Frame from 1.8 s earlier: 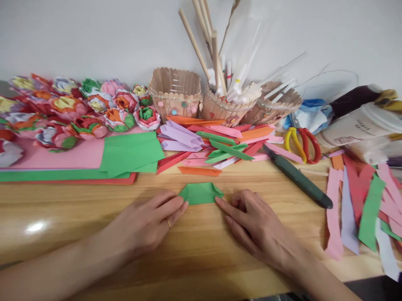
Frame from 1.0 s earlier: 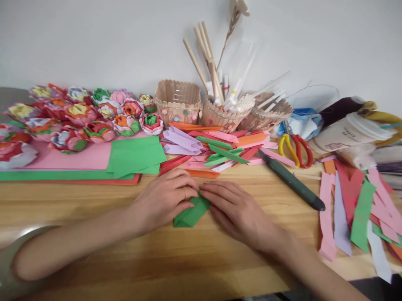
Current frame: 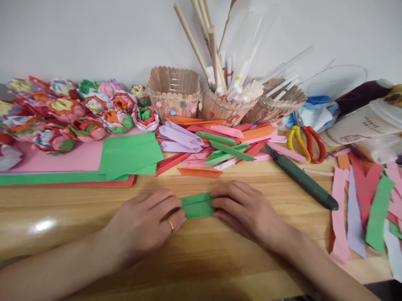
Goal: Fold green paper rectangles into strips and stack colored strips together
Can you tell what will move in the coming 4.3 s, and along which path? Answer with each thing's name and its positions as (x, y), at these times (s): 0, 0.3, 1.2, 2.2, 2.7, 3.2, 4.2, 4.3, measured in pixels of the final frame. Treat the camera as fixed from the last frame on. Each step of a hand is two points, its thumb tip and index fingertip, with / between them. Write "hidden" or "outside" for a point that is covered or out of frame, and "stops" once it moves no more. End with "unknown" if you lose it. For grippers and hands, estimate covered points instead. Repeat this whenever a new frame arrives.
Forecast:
left hand: (182, 212)/(181, 216) (181, 206)/(180, 214) (182, 200)/(179, 207) (175, 220)/(193, 207) (172, 222)/(192, 210) (172, 224)/(191, 212) (189, 208)/(188, 209) (189, 202)/(187, 206)
right hand: (213, 210)/(213, 207) (213, 203)/(211, 206) (212, 197)/(215, 207) (202, 240)/(195, 203) (200, 247)/(194, 204) (213, 243)/(204, 200) (211, 210)/(203, 207) (207, 205)/(203, 206)

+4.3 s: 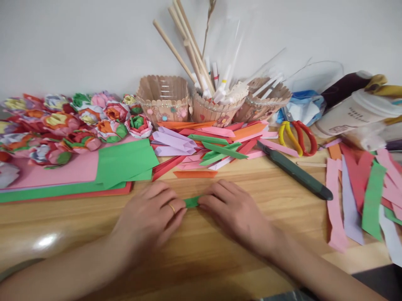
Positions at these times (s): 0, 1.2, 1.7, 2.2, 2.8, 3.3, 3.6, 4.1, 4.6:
green paper rectangle folded into a strip: (192, 202) (197, 200) (194, 201) (200, 196) (197, 187) (199, 181) (197, 181) (195, 178) (219, 132)
left hand: (185, 204)/(184, 208) (175, 212)/(189, 199) (169, 208)/(173, 206) (186, 212)/(184, 209) (188, 188)/(190, 190) (183, 184)/(182, 184) (181, 185)/(178, 181) (173, 185)/(179, 180) (123, 154)/(133, 143)
right hand: (203, 205)/(201, 207) (204, 191)/(206, 193) (213, 189)/(208, 197) (213, 192)/(208, 198) (200, 190)/(200, 195) (210, 180)/(219, 188) (217, 186)/(209, 183) (219, 180)/(206, 180) (243, 139)/(229, 132)

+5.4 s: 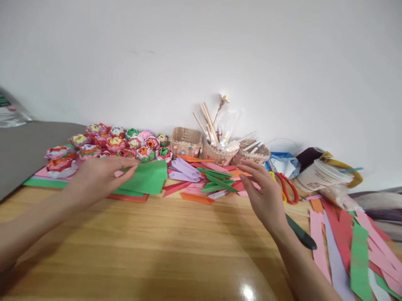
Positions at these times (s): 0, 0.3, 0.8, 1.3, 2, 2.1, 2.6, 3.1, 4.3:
green paper rectangle: (146, 177) (187, 232) (193, 240) (193, 238) (193, 235) (192, 234) (200, 233) (197, 235) (193, 240)
left hand: (137, 169)/(140, 168) (163, 243)/(180, 232) (180, 243)/(178, 257) (176, 232)/(176, 239) (177, 222)/(177, 237) (178, 222)/(177, 238) (181, 239)/(195, 246) (181, 254)/(192, 248) (149, 253)/(170, 255)
right hand: (241, 175)/(234, 167) (204, 237)/(192, 225) (213, 244)/(205, 245) (211, 236)/(210, 238) (211, 232)/(210, 237) (211, 230)/(210, 236) (212, 230)/(210, 236) (187, 291)/(193, 244) (219, 275)/(217, 240)

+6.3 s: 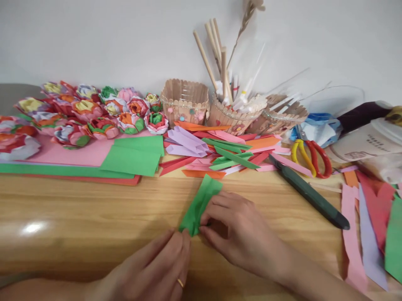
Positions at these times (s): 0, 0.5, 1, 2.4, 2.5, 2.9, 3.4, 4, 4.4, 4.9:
green paper rectangle: (200, 205) (200, 203) (201, 202) (209, 250) (209, 251) (207, 255) (208, 255) (211, 254) (204, 212) (201, 206)
left hand: (184, 273)/(190, 253) (185, 263)/(196, 245) (189, 254)/(194, 246) (185, 243)/(190, 231) (186, 240)/(192, 229) (187, 231)/(198, 224) (187, 232)/(197, 219) (190, 225)/(197, 221) (187, 249)/(196, 235) (184, 262)/(190, 244)
right hand: (204, 223)/(202, 230) (203, 221)/(204, 229) (205, 221)/(205, 225) (210, 217)/(204, 216) (210, 222)/(203, 218) (213, 233)/(202, 226) (214, 233)/(203, 226) (239, 245)/(222, 242) (209, 237)/(205, 234) (205, 225)/(206, 231)

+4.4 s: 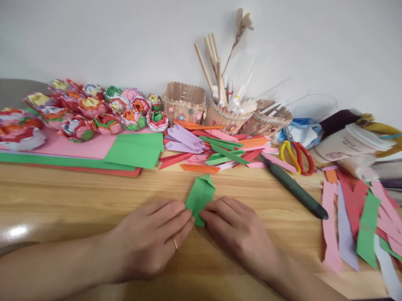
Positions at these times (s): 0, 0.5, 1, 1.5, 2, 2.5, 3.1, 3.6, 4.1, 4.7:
green paper rectangle: (200, 200) (197, 196) (195, 193) (196, 194) (200, 222) (205, 224) (202, 226) (203, 227) (206, 224) (203, 206)
left hand: (185, 227)/(193, 220) (182, 238)/(187, 229) (180, 228)/(185, 230) (188, 217)/(190, 224) (183, 215)/(191, 214) (183, 219)/(193, 209) (185, 209)/(194, 205) (186, 210)/(194, 205) (185, 212)/(193, 206) (185, 219)/(189, 218)
right hand: (205, 221)/(201, 221) (201, 212)/(201, 218) (202, 207)/(202, 214) (206, 207)/(201, 208) (198, 221)/(192, 220) (205, 199)/(203, 203) (208, 209)/(200, 206) (210, 210)/(200, 208) (230, 216)/(217, 214) (223, 218)/(217, 214)

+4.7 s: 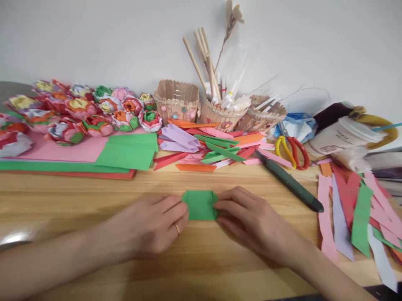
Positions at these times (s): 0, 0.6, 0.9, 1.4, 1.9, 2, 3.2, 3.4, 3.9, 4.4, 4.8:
green paper rectangle: (200, 205) (201, 200) (200, 201) (200, 201) (202, 200) (200, 200) (197, 216) (196, 223) (195, 204) (193, 201) (192, 199)
left hand: (181, 220)/(186, 218) (185, 204)/(185, 213) (185, 202)/(184, 211) (184, 201)/(183, 212) (185, 199)/(183, 209) (187, 201)/(187, 208) (187, 206)/(195, 192) (189, 202)/(195, 193) (178, 213)/(180, 216) (173, 206)/(175, 212) (175, 201)/(177, 210)
right hand: (220, 216)/(213, 213) (220, 208)/(217, 217) (220, 205)/(217, 213) (218, 205)/(220, 212) (228, 206)/(216, 205) (226, 211)/(211, 207) (203, 268)/(181, 256) (212, 212)/(193, 202) (211, 209)/(209, 203) (209, 206)/(209, 205) (210, 205)/(210, 210)

